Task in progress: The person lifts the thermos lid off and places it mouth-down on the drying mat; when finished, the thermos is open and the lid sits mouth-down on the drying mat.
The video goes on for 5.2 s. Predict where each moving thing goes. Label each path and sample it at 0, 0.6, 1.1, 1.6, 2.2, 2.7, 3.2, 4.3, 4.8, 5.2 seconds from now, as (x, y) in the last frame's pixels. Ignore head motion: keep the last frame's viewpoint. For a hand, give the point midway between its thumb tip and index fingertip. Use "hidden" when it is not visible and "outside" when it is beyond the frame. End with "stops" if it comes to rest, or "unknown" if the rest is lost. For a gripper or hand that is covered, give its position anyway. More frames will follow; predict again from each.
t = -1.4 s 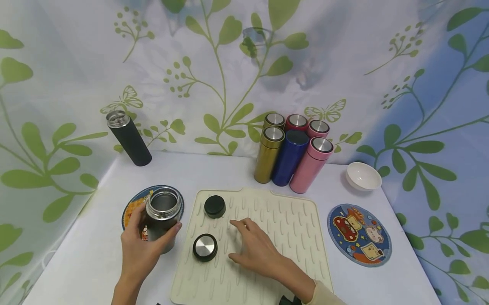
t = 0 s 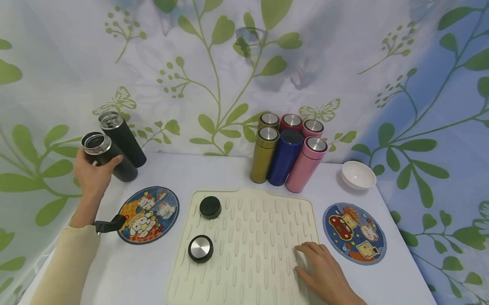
gold lid with steel top: (267, 137) (267, 137) (267, 137) (267, 137) (267, 137) (267, 137) (267, 137) (268, 137) (265, 140) (259, 147)

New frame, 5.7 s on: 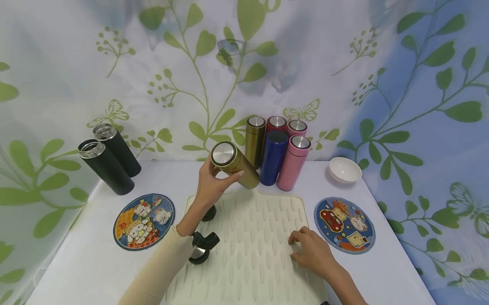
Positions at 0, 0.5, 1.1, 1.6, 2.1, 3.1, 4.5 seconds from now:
gold thermos body: (241, 170) (224, 199) (209, 207) (204, 221) (199, 228) (195, 246) (195, 242)
gold lid with steel top: (225, 156) (221, 168) (230, 196) (249, 217) (253, 226) (247, 243) (246, 238)
left hand: (237, 162) (231, 179) (230, 202) (242, 219) (240, 228) (238, 247) (237, 239)
right hand: (293, 252) (294, 252) (280, 226) (250, 215) (244, 229) (242, 246) (236, 239)

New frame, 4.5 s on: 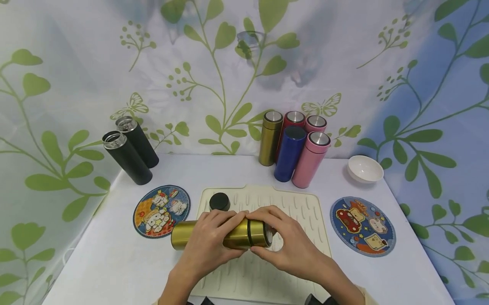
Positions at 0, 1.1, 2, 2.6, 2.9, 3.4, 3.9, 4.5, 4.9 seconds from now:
gold thermos body: (209, 235) (206, 240) (193, 245) (177, 225) (174, 223) (174, 223) (173, 223) (163, 211) (160, 185)
gold lid with steel top: (261, 233) (256, 231) (270, 221) (259, 212) (255, 208) (249, 204) stops
left hand: (250, 234) (247, 238) (222, 238) (187, 224) (182, 223) (182, 220) (182, 220) (170, 205) (160, 175)
right hand: (251, 234) (250, 226) (264, 226) (257, 213) (254, 208) (249, 205) (254, 204) (294, 218) (309, 241)

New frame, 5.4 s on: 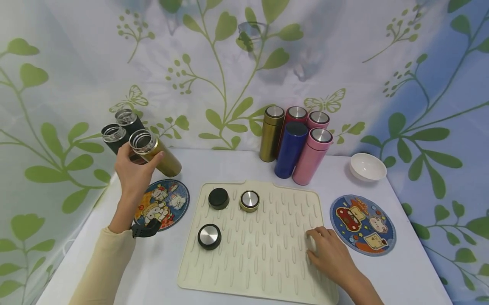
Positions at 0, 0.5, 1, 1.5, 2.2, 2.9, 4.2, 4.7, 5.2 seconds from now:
gold thermos body: (157, 154) (155, 140) stops
left hand: (153, 147) (153, 132) (151, 127) (151, 127) (153, 131) (156, 138) (242, 140) (265, 133) (274, 126)

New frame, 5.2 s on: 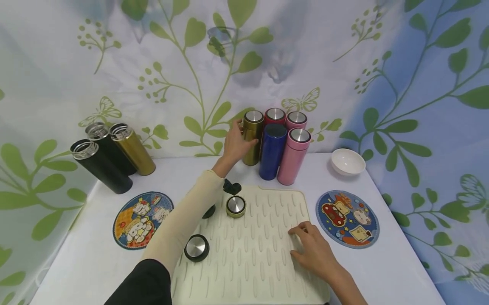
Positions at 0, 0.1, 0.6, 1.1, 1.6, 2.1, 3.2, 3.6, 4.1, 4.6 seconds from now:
gold thermos body: (251, 144) (250, 144) (244, 151) (221, 160) (206, 190) (204, 209) (204, 242) (204, 245) (198, 244) (197, 241)
gold lid with steel top: (254, 119) (253, 121) (240, 132) (205, 129) (210, 155) (228, 199) (258, 244) (260, 251) (248, 243) (247, 242)
left hand: (253, 129) (253, 130) (245, 139) (219, 143) (215, 170) (221, 208) (242, 247) (241, 252) (235, 246) (234, 243)
right hand: (293, 244) (293, 244) (292, 245) (292, 244) (292, 244) (290, 241) (248, 245) (245, 253) (240, 239) (239, 246)

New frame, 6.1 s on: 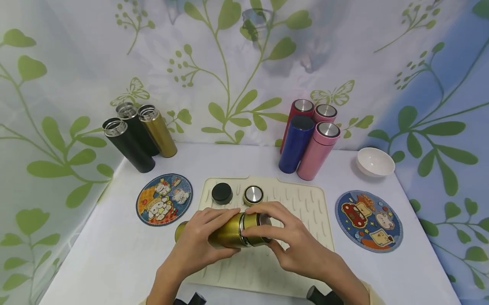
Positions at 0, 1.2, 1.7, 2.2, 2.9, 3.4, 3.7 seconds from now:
gold thermos body: (210, 232) (174, 206) (162, 188) (153, 158) (154, 149) stops
left hand: (243, 234) (183, 205) (167, 182) (154, 151) (152, 141) (145, 141) (146, 143)
right hand: (258, 237) (252, 234) (258, 233) (295, 236) (296, 240) stops

